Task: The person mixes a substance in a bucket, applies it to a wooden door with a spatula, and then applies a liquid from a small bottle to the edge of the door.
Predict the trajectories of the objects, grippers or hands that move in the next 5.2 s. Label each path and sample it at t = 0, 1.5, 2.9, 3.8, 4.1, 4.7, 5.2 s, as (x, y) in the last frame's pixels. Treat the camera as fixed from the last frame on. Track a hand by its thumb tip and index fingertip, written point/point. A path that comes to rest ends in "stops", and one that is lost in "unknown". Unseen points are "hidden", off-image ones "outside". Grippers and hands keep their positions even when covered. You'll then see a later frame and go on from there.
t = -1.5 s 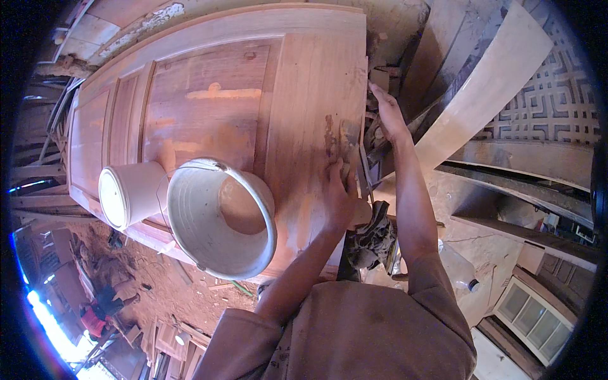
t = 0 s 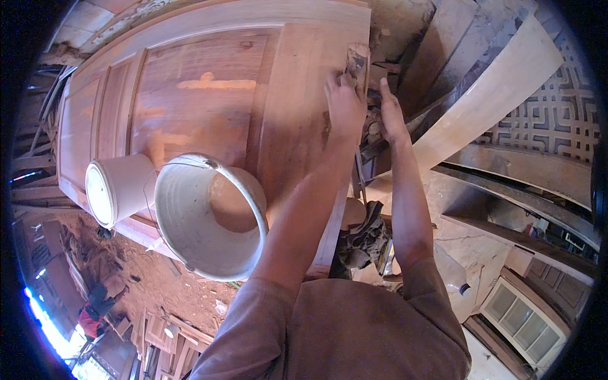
metal putty knife with worn handle: (351, 76) (337, 129) (348, 112) (354, 70) (334, 63) (306, 96) (326, 29)
thin wooden strip: (366, 119) (366, 109) (366, 106) (370, 99) (367, 105) stops
left hand: (361, 85)/(347, 75) (340, 149)/(328, 137) (353, 130)/(342, 114) (357, 82)/(348, 71) (339, 76)/(328, 67) (312, 113)/(296, 101) (318, 37)/(313, 26)

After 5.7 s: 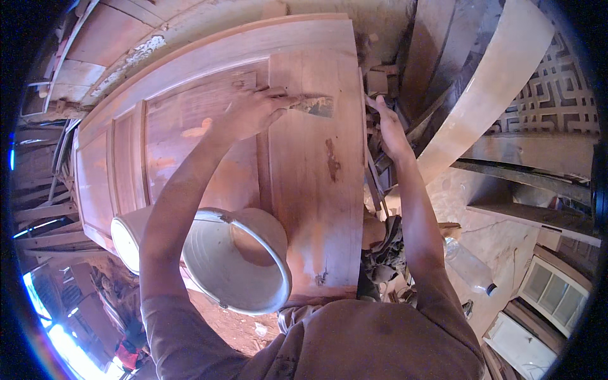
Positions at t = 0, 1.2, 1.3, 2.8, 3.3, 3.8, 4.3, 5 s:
metal putty knife with worn handle: (299, 104) (304, 89) (306, 90) (304, 94) (314, 88) (304, 88) (304, 77) (319, 81)
left hand: (281, 112)/(295, 99) (284, 97)/(296, 84) (283, 98)/(295, 85) (287, 103)/(298, 91) (297, 97)/(310, 85) (288, 95)/(300, 84) (286, 86)/(294, 73) (302, 89)/(313, 79)
right hand: (379, 98)/(362, 102) (372, 106)/(363, 103) (371, 107)/(363, 103) (366, 109)/(363, 100) stops

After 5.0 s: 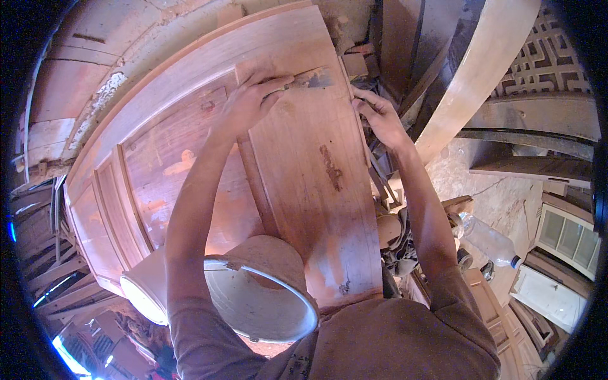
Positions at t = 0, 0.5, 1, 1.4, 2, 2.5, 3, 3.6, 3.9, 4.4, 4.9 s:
metal putty knife with worn handle: (295, 82) (304, 80) (300, 80) (296, 79) (299, 80) (306, 78) (306, 83) (298, 83) (289, 77) (255, 109) (301, 107)
left hand: (279, 95)/(288, 81) (285, 91)/(296, 76) (283, 91)/(294, 76) (283, 89)/(288, 74) (285, 89)/(288, 76) (289, 88)/(294, 76) (286, 95)/(291, 80) (299, 93)/(310, 78) (284, 82)/(294, 67) (275, 80)/(288, 65) (287, 108)/(301, 92)

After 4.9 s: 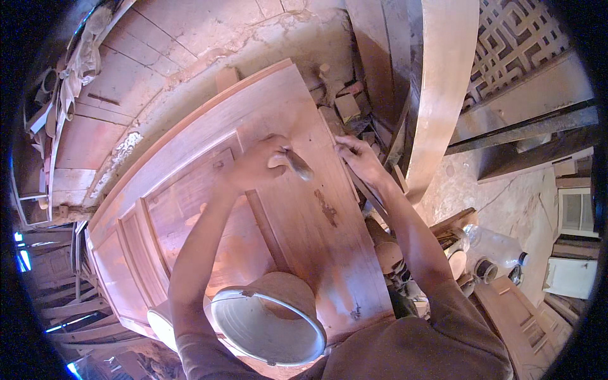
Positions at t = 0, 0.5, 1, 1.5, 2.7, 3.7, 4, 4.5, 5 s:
metal putty knife with worn handle: (293, 160) (268, 107) (282, 113) (305, 96) (328, 132) (342, 172) (342, 176) (343, 188) (346, 194)
left hand: (281, 162)/(290, 147) (280, 115)/(271, 111) (296, 124)/(291, 123) (312, 111)/(304, 113) (317, 133)/(316, 128) (327, 170)/(335, 149) (323, 171)/(330, 155) (325, 179)/(341, 159) (329, 194)/(340, 167)
right hand: (335, 148)/(332, 140) (336, 148)/(333, 140) (340, 148)/(333, 139) (341, 148)/(334, 139) (343, 150)/(333, 141) (343, 149)/(333, 140) stops

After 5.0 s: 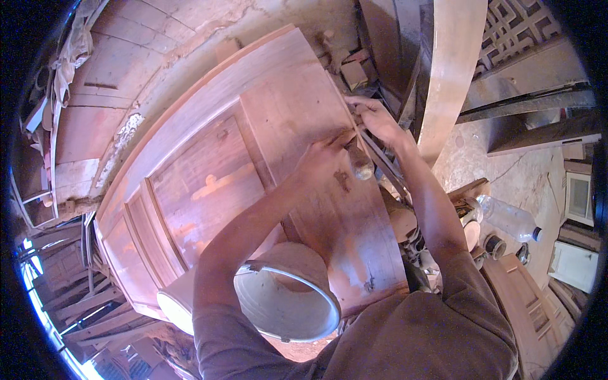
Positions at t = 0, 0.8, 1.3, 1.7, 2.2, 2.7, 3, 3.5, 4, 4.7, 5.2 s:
metal putty knife with worn handle: (358, 158) (269, 131) (241, 157) (231, 164) (168, 209) (226, 370) (283, 353) (285, 320) stops
thin wooden strip: (351, 118) (354, 112) (355, 113) (356, 113) (379, 113) (385, 232) (388, 231) (371, 241) stops
small white glue bottle: hidden hidden hidden hidden hidden hidden (248, 324) (248, 324) (252, 320) (390, 298) (409, 160)
left hand: (340, 158)/(351, 130) (263, 159)/(265, 155) (257, 184)/(263, 180) (251, 192)/(258, 187) (200, 229)/(212, 219) (245, 370)/(251, 361) (304, 350)/(310, 345) (303, 315)/(302, 312) (305, 325)/(301, 323) (267, 331)/(262, 326) (307, 322)/(306, 319)
right hand: (357, 110)/(339, 99) (345, 106)/(340, 98) (346, 105)/(342, 97) (348, 104)/(343, 96) (378, 106)/(368, 101) (369, 233)/(370, 209) (373, 222)/(371, 202) (313, 328)/(309, 324) (256, 323)/(253, 316) (388, 299)/(384, 291) (405, 162)/(399, 155)

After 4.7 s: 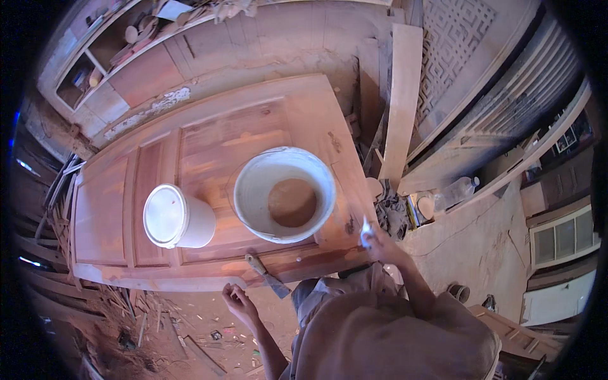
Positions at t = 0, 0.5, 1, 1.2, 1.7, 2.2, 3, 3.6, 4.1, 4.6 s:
small white glue bottle: (367, 233) (374, 134) (359, 105) (353, 99) (343, 94) (341, 95) (341, 95) (340, 94) (340, 93) hidden
left hand: (235, 287)/(230, 286) (286, 266)/(285, 267) (315, 283)/(305, 278) (322, 296)/(313, 290) (329, 310)/(321, 301) (330, 316)/(322, 305) (328, 315)/(322, 307) (328, 321)/(326, 316) (316, 309)/(316, 307) (326, 317)/(324, 315)
right hand: (364, 240)/(360, 237) (372, 137)/(369, 139) (359, 105)/(356, 107) (353, 96)/(351, 102) (340, 95)/(345, 96) stops

